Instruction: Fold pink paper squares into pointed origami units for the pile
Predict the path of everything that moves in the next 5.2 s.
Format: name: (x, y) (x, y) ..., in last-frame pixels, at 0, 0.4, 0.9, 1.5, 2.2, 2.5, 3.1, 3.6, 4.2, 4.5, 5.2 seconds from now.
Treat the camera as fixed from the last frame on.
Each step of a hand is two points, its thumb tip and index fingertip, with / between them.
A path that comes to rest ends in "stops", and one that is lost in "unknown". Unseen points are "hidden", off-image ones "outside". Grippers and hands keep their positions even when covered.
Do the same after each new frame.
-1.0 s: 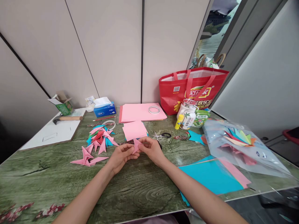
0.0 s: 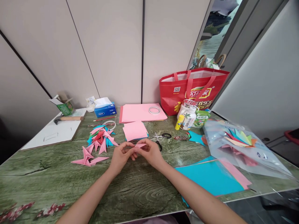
folded pink origami unit: (139, 146) (140, 145) (142, 149) (136, 146) (134, 146) (131, 142) (112, 141) (115, 143) (128, 148) stops
red pencil: (105, 119) (105, 119) (105, 119) (105, 119) (105, 119) (105, 119) (103, 118) (108, 107) (220, 152) (224, 170) (208, 170)
left hand: (136, 148)/(135, 147) (137, 150)/(137, 147) (138, 151)/(136, 153) (137, 148)/(136, 148) (135, 146)/(135, 149) (131, 144)/(131, 148) (116, 141)/(111, 138) (119, 142)/(118, 137) (131, 148)/(133, 142) stops
right hand: (135, 151)/(137, 146) (138, 147)/(138, 143) (136, 150)/(137, 150) (138, 145)/(139, 146) (137, 145)/(139, 146) (137, 130)/(136, 137) (110, 120)/(111, 118) (112, 116)/(111, 115) (191, 146)/(187, 147) (192, 161)/(192, 169) (183, 167)/(185, 175)

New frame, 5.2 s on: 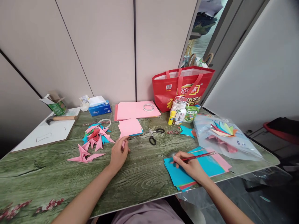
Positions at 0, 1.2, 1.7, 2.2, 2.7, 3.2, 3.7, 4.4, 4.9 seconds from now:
folded pink origami unit: (124, 144) (124, 144) (123, 144) (123, 140) (128, 141) (120, 138) hidden hidden hidden
red pencil: (194, 157) (192, 157) (193, 157) (182, 142) (155, 130) (152, 130) (149, 130) (149, 130) hidden
pink paper square: (130, 127) (130, 127) (130, 127) (130, 127) (130, 127) (130, 127) (129, 128) (125, 137) (127, 126)
left hand: (127, 144)/(129, 138) (126, 144)/(128, 138) (127, 143)/(129, 138) (127, 141)/(127, 135) (130, 143)/(132, 142) (124, 138)/(125, 144) (116, 134)/(115, 135) (128, 145)/(124, 133) (122, 137)/(117, 127)
right hand: (173, 157)/(176, 164) (174, 159)/(177, 167) (174, 157)/(178, 166) (171, 146)/(176, 159) (146, 135)/(146, 135) (131, 130)/(130, 130) (131, 135)/(130, 135) (131, 144)/(128, 145) (132, 132)/(131, 133)

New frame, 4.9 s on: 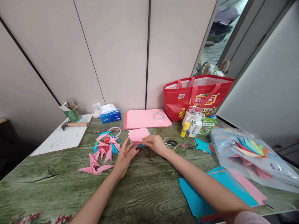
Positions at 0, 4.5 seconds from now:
pink paper square: (138, 135) (133, 150)
left hand: (135, 149)/(129, 137) (137, 152)/(138, 148)
right hand: (143, 143)/(143, 143) (148, 147)/(149, 135)

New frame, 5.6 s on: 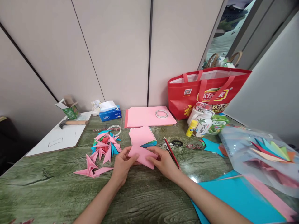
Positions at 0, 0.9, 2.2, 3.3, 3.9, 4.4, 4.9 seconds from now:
left hand: (139, 155)/(137, 148) (141, 157)/(139, 147) (140, 157)/(141, 152) stops
right hand: (148, 158)/(145, 151) (147, 161)/(146, 156) (149, 159)/(149, 154) (147, 158)/(149, 155) (148, 158)/(150, 153) (149, 156)/(151, 153) (146, 164)/(150, 149)

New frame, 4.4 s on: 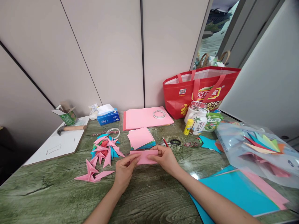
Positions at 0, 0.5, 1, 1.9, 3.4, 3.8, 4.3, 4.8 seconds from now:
left hand: (139, 159)/(140, 155) (140, 160)/(141, 156) (139, 159)/(139, 154) (136, 156)/(136, 151) (138, 158)/(138, 151) (140, 160)/(140, 155) (140, 159)/(140, 152) (140, 159)/(139, 150)
right hand: (148, 157)/(150, 154) (145, 165)/(149, 150) (146, 164)/(149, 153) (151, 151)/(154, 150) (149, 158)/(147, 151) stops

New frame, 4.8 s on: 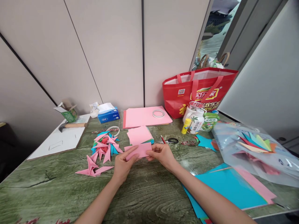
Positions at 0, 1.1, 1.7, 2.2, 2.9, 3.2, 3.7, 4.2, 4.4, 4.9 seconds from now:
pink paper square: (139, 151) (141, 153) (136, 149) (139, 151) (141, 149) (142, 150) (148, 145) (144, 146) (137, 151) (142, 155)
left hand: (138, 155)/(137, 147) (141, 159)/(142, 151) (135, 153)/(134, 144) (140, 156)/(128, 138) (137, 154)/(127, 144) (138, 156)/(133, 147) (129, 148)/(126, 145) (136, 152)/(137, 150) (139, 154)/(140, 149) (137, 153)/(139, 147)
right hand: (147, 154)/(147, 152) (148, 160)/(146, 145) (154, 151)/(152, 142) (149, 156)/(146, 154) (151, 157)/(145, 154) (152, 156)/(146, 154) (158, 151)/(151, 147) (150, 149)/(151, 144) (146, 156)/(146, 157) (146, 151)/(151, 154)

